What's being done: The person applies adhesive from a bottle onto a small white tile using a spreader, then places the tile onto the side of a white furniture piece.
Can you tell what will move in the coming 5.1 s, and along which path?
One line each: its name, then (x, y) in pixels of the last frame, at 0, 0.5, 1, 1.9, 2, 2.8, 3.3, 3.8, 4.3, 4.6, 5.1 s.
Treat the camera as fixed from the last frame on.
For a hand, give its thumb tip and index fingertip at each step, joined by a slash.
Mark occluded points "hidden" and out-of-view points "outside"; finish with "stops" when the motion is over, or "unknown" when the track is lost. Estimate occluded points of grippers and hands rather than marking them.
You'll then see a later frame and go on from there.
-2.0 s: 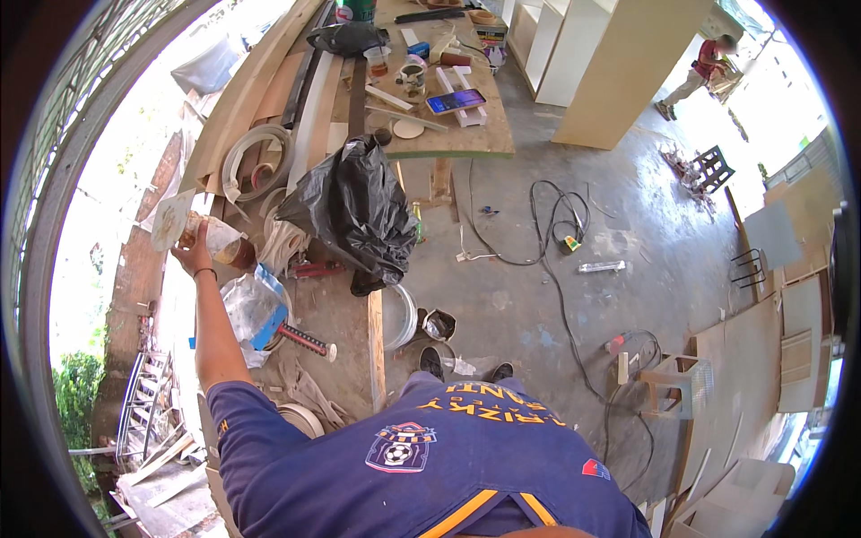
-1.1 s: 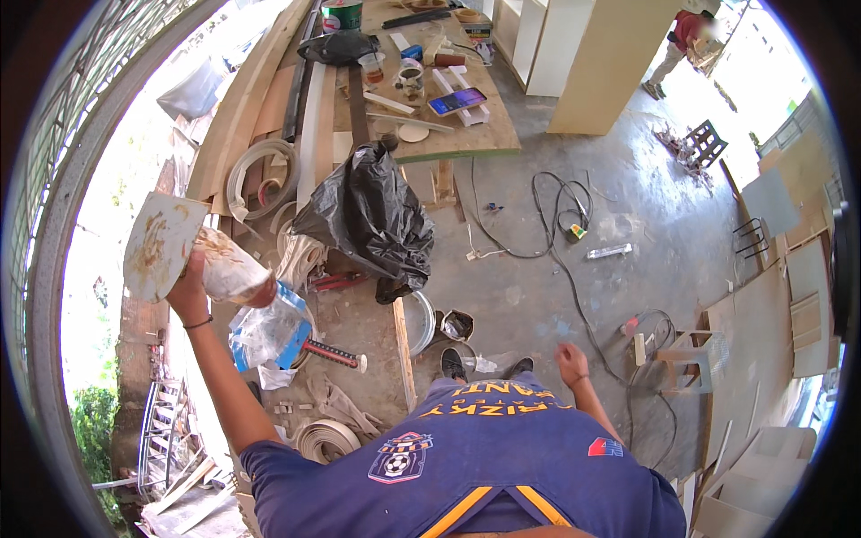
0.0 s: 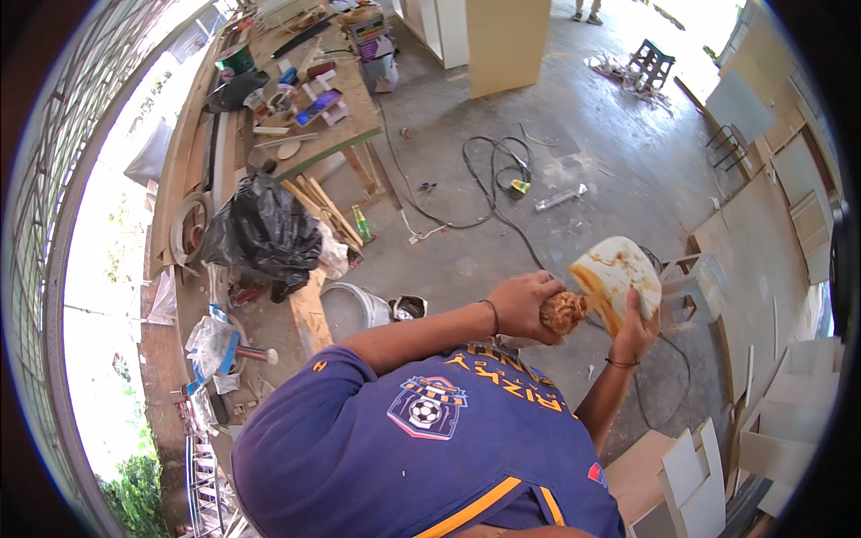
glue-stained plastic adhesive bottle: (554, 317) (632, 343) (690, 302) (726, 279) (725, 280) (725, 282) (734, 283) stops
flat white glue-stained spreader: (618, 280) (684, 484) (701, 451) (747, 455) (748, 454) (802, 337) (812, 293) (810, 320) (808, 356) (807, 353) (806, 343)
left hand: (556, 339)/(560, 292) (626, 351)/(642, 320) (691, 301)/(697, 280) (725, 279)/(724, 265) (724, 279)/(723, 265) (726, 286)/(717, 259) (809, 288)/(806, 284) (810, 315)/(808, 315) (806, 359)/(805, 356) (804, 354)/(804, 350) (802, 344)/(801, 341)
right hand: (636, 289)/(641, 280) (680, 499)/(681, 491) (693, 455)/(697, 456) (749, 461)/(742, 464) (750, 460)/(743, 462) (803, 347)/(802, 340) (810, 304)/(810, 293) (805, 336)/(805, 326) (802, 372)/(802, 367) (804, 367)/(805, 363) (805, 356)/(804, 353)

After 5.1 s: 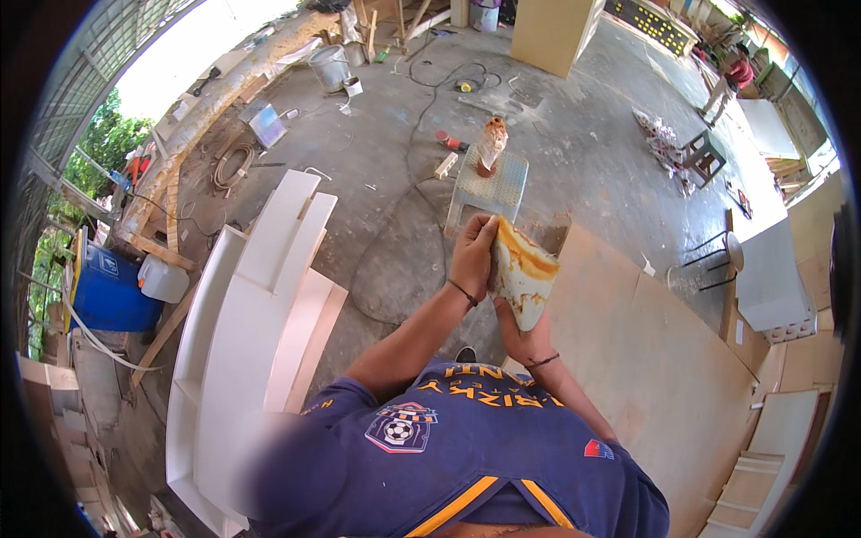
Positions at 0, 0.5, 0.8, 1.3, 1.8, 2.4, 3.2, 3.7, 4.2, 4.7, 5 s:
flat white glue-stained spreader: (523, 272) (533, 270) (535, 273) (492, 282) (516, 267) (492, 273) (490, 273) (496, 274) (500, 269) (489, 272) (487, 273)
left hand: (490, 219)/(499, 223) (484, 226)/(495, 226) (489, 229)/(497, 232) (471, 224)/(481, 231) (479, 229)/(486, 229) (455, 238)/(471, 240) (459, 246)/(467, 250) (471, 267)/(468, 273) (463, 263)/(471, 266) (455, 265)/(463, 271) (456, 268)/(461, 272)
right hand: (499, 304)/(500, 284) (512, 303)/(511, 284) (514, 308)/(512, 287) (495, 313)/(494, 290) (501, 303)/(498, 286) (491, 308)/(487, 286) (490, 310)/(488, 276) (500, 301)/(504, 270) (506, 289)/(510, 268) (497, 297)/(501, 271) (499, 298)/(503, 272)

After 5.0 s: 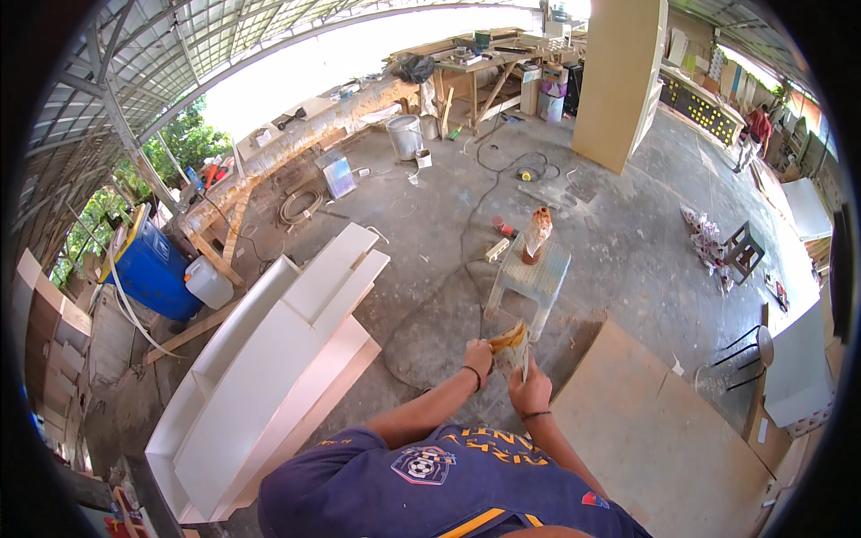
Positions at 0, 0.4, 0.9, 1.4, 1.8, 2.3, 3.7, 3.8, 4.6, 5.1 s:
flat white glue-stained spreader: (511, 348) (513, 349) (545, 367) (556, 333) (519, 341) (517, 345) (513, 345) (509, 347) (410, 334) (350, 336)
left hand: (485, 341)/(489, 344) (488, 346)/(494, 350) (535, 373)/(533, 381) (502, 316)/(506, 307) (508, 309)/(509, 296) (507, 317)/(514, 305) (504, 310)/(513, 312) (494, 313)/(503, 317) (384, 338)/(388, 339) (320, 353)/(318, 353)
right hand: (517, 371)/(525, 348) (517, 372)/(526, 351) (531, 382)/(538, 368) (549, 353)/(556, 340) (516, 368)/(524, 336) (522, 373)/(522, 337) (522, 380)/(519, 341) (514, 378)/(510, 343) (420, 361)/(425, 359) (358, 344)/(363, 338)

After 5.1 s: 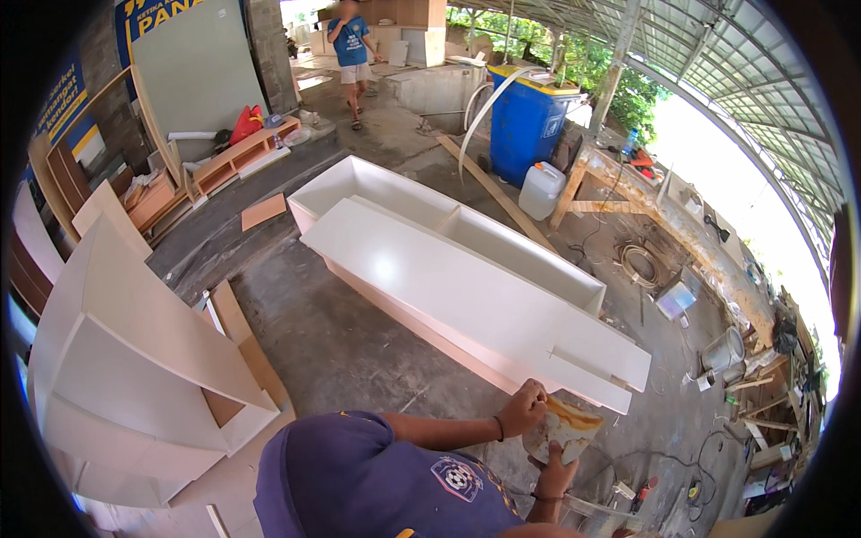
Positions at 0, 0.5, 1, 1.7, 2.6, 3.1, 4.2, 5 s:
flat white glue-stained spreader: (564, 430) (514, 369) (510, 358) (506, 356) (542, 369) (571, 359) (555, 364) (591, 374)
left hand: (542, 402)/(541, 399) (494, 340)/(495, 344) (492, 338)/(492, 344) (491, 360)/(492, 353) (525, 366)/(523, 370) (539, 328)/(538, 330) (541, 328)/(544, 337) (564, 342)/(567, 336)
right hand: (556, 441)/(560, 439) (509, 390)/(511, 378) (512, 374)/(514, 358) (511, 376)/(513, 349) (537, 387)/(545, 373) (565, 372)/(566, 369) (547, 381)/(555, 369) (590, 387)/(589, 382)

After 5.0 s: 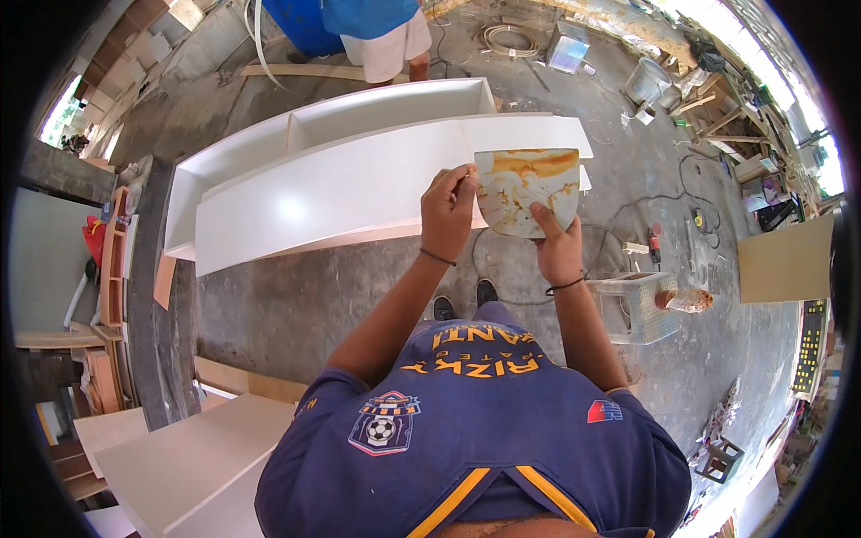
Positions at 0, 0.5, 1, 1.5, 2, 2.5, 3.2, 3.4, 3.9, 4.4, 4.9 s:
flat white glue-stained spreader: (527, 190) (518, 206) (525, 207) (512, 226) (503, 225) (472, 227) (472, 219) (484, 222) (479, 223) (481, 230) (478, 239)
left hand: (472, 177)/(471, 167) (488, 181)/(484, 180) (479, 185)/(483, 184) (492, 182)/(490, 183) (481, 192)/(486, 199) (441, 186)/(451, 192) (441, 183)/(447, 192) (456, 188)/(463, 190) (454, 193)/(461, 197) (453, 199)/(459, 208) (455, 210)/(460, 217)
right hand: (537, 205)/(532, 197) (515, 237)/(515, 221) (526, 231)/(524, 222) (511, 245)/(507, 234) (507, 241)/(504, 226) (479, 255)/(477, 235) (472, 249)/(469, 231) (491, 234)/(487, 218) (488, 236)/(483, 222) (482, 239)/(478, 227) (481, 243)/(477, 231)

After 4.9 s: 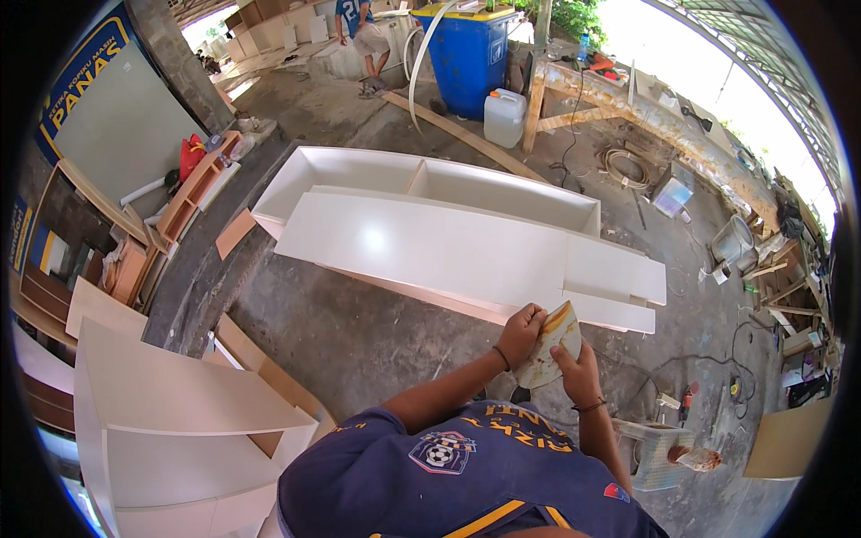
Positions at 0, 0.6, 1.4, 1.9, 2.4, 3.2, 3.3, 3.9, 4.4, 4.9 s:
flat white glue-stained spreader: (553, 344) (531, 345) (542, 352) (537, 339) (547, 337) (542, 347) (542, 347) (518, 358) stops
left hand: (544, 313)/(544, 320) (521, 309)/(521, 316) (531, 323)/(531, 329) (512, 308)/(514, 310) (530, 320)/(534, 329) (527, 335)/(524, 334) (527, 337)/(527, 336) (501, 343)/(501, 346) (505, 344)/(500, 347) (506, 358)/(500, 355)
right hand: (556, 348)/(555, 337) (534, 355)/(538, 338) (545, 353)/(543, 342) (540, 347)/(540, 334) (549, 346)/(551, 333) (548, 353)/(547, 342) (549, 352)/(548, 342) (526, 367)/(527, 349) (534, 360)/(536, 346) (528, 366)/(528, 349)

